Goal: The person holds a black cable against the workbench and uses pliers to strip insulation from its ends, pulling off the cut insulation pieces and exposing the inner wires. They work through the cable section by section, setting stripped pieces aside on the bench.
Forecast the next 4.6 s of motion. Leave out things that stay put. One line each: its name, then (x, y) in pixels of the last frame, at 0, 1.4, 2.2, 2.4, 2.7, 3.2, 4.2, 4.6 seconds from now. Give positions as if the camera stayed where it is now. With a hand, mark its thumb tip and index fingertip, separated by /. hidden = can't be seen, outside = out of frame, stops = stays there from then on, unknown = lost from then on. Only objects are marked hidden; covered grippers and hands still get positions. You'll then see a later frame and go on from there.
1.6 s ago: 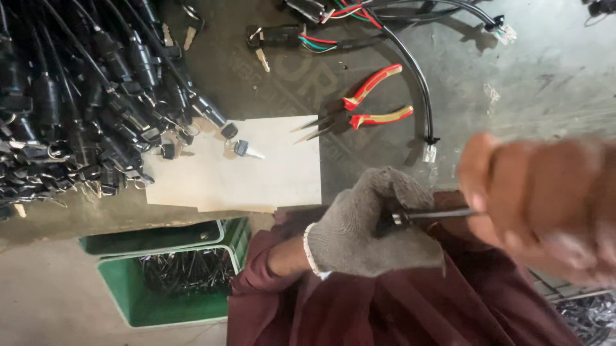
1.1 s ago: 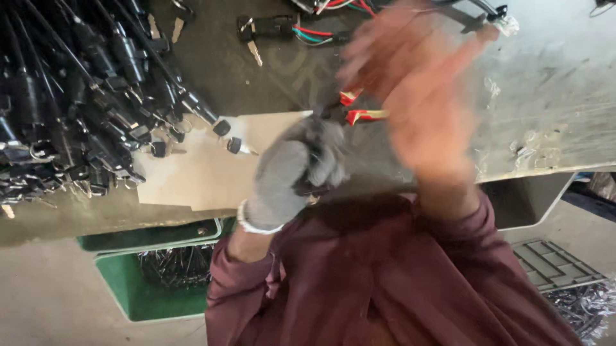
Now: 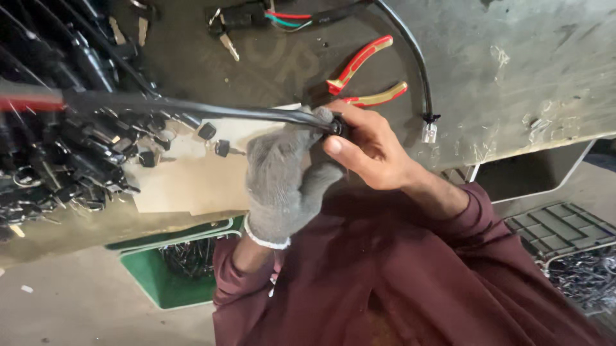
red and yellow needle-nose pliers: (339, 94) (339, 94) (344, 133) (338, 128) (340, 133) (342, 148) (330, 102) (326, 97)
black cable with key switch: (226, 111) (219, 72) (342, 81) (324, 78) (294, 68) (336, 75) (125, 180) hidden
left hand: (327, 162)/(305, 129) (271, 151)/(282, 126) (318, 156)/(284, 83) (327, 170)/(284, 103) (321, 162)/(270, 129) (298, 151)/(280, 133) (191, 157)/(157, 133) (273, 120)/(210, 78)
right hand: (329, 145)/(316, 132) (326, 144)/(332, 83) (310, 130)/(343, 110) (321, 132)/(336, 111) (332, 143)/(339, 119) (333, 155)/(339, 133) (319, 127)/(333, 72) unknown

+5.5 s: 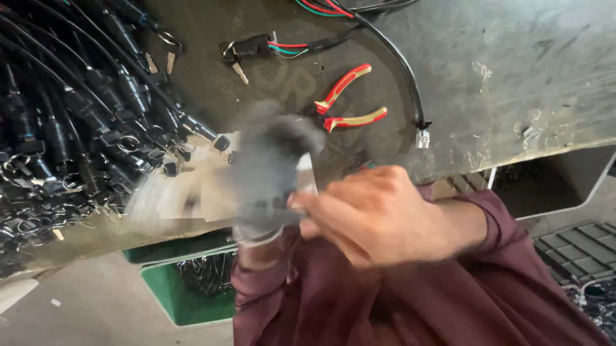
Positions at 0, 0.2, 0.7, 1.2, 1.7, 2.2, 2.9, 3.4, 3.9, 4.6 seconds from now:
red and yellow needle-nose pliers: (327, 115) (327, 115) (327, 115) (327, 115) (327, 115) (327, 115) (327, 115) (327, 115) (375, 120) (334, 149)
black cable with key switch: (279, 202) (272, 180) (417, 212) (242, 133) (237, 185) (223, 146) (242, 229) (210, 102) (327, 101) (288, 109)
left hand: (270, 153)/(292, 140) (258, 191)/(286, 173) (405, 234)/(400, 230) (283, 157)/(286, 134) (313, 173)/(291, 153) (317, 161)/(314, 142) (331, 206)/(330, 185) (282, 163)/(286, 133) (304, 184)/(315, 155) (323, 193)/(282, 140)
right hand: (303, 228)/(297, 204) (295, 196)/(293, 164) (542, 182)/(535, 212) (316, 166)/(320, 117) (327, 164)/(317, 137) (331, 152)/(320, 145) (334, 205)/(328, 210) (311, 192)/(315, 129) (353, 142)/(349, 129) (334, 161)/(330, 134)

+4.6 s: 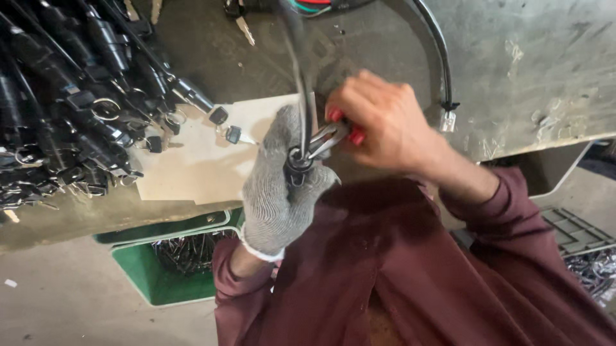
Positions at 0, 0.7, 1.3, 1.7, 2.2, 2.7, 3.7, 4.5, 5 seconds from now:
red and yellow needle-nose pliers: (346, 127) (356, 136) (357, 130) (356, 135) (355, 100) (357, 87) stops
black cable with key switch: (302, 77) (369, 67) (349, 88) (375, 77) (216, 143) hidden hidden hidden hidden
black cable with key switch: (433, 29) (433, 29) (433, 29) (433, 29) (433, 29) (388, 84) (318, 171) (440, 206) (322, 119)
left hand: (336, 175)/(293, 113) (322, 145)/(286, 120) (324, 147)/(278, 117) (342, 173)/(314, 121) (253, 153)/(238, 124) (314, 110)/(281, 66) (268, 131)/(290, 128) (416, 224)/(420, 207) (309, 130)/(308, 110)
right hand: (342, 141)/(342, 111) (344, 142)/(359, 123) (352, 142)/(342, 110) (331, 134)/(352, 119) (334, 116)/(353, 76) unknown

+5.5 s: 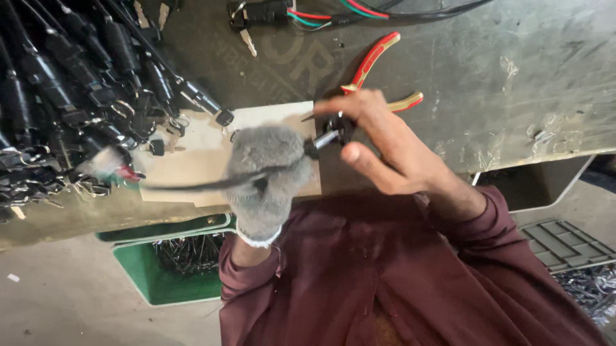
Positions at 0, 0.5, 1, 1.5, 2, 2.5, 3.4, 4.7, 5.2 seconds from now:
red and yellow needle-nose pliers: (354, 92) (354, 92) (354, 92) (354, 92) (354, 92) (354, 92) (357, 143) (349, 147) (348, 131)
black cable with key switch: (241, 180) (241, 194) (232, 158) (220, 161) (235, 93) (252, 68) (386, 96) (352, 82) (302, 163)
left hand: (306, 166)/(292, 149) (335, 156)/(323, 147) (319, 153)/(307, 130) (327, 175)/(329, 138) (319, 151)/(327, 137) (301, 151)/(300, 136) (332, 198)/(313, 126) (331, 170)/(304, 127) (302, 162)/(286, 125)
right hand: (340, 161)/(336, 111) (339, 155)/(330, 123) (328, 154)/(322, 125) (328, 163)/(322, 162) (328, 159)/(314, 135) (362, 129)/(367, 75) (330, 146)/(357, 128) (337, 151)/(345, 130) (323, 136)/(342, 107)

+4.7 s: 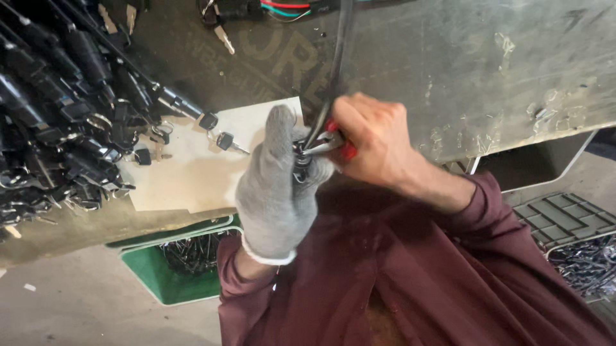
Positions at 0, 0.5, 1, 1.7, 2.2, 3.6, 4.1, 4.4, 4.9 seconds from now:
red and yellow needle-nose pliers: (340, 140) (337, 123) (350, 89) stops
black cable with key switch: (337, 72) (291, 161) hidden hidden hidden hidden hidden hidden hidden
black cable with key switch: hidden hidden hidden (296, 149) (245, 177) (220, 174) (215, 147) (215, 131) (226, 128)
left hand: (322, 165)/(289, 124) (291, 160)/(270, 123) (268, 119)/(218, 77) (296, 142)/(303, 126) (243, 172)/(264, 162) (310, 155)/(283, 130) (318, 139)/(302, 123) (317, 137)/(298, 112) (338, 157)/(332, 111)
right hand: (328, 144)/(335, 122) (312, 130)/(329, 99) unknown

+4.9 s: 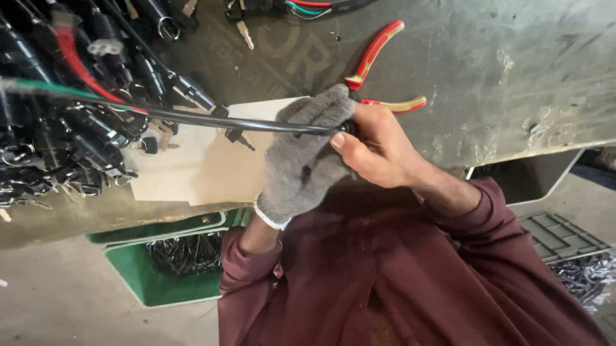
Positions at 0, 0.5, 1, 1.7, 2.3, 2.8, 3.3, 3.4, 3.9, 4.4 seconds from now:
red and yellow needle-nose pliers: (359, 93) (359, 93) (359, 93) (353, 141) (348, 137) (352, 144) (341, 138) (341, 145) (338, 127) (353, 98)
black cable with key switch: (236, 123) (254, 103) (246, 65) (384, 90) (319, 80) (351, 80) (336, 78) (319, 159) (289, 151) hidden
black cable with key switch: (332, 7) (332, 7) (332, 7) (332, 7) (332, 7) (332, 7) (332, 7) (332, 7) (322, 13) (312, 19)
left hand: (344, 157)/(342, 113) (336, 169)/(341, 158) (285, 139)/(295, 113) (315, 171)/(304, 109) (332, 161)/(288, 118) (316, 149)/(291, 127) (319, 152)/(287, 113) (336, 186)/(314, 127) (290, 156)/(264, 118) (271, 118)/(227, 76)
right hand: (341, 139)/(326, 135) (338, 179)/(315, 155) (352, 136)/(359, 70) (324, 143)/(357, 127) (341, 149)/(347, 121) (341, 155)/(349, 129) (324, 147)/(340, 126) (321, 143)/(338, 128) (316, 144)/(340, 111) (343, 53)/(325, 37)

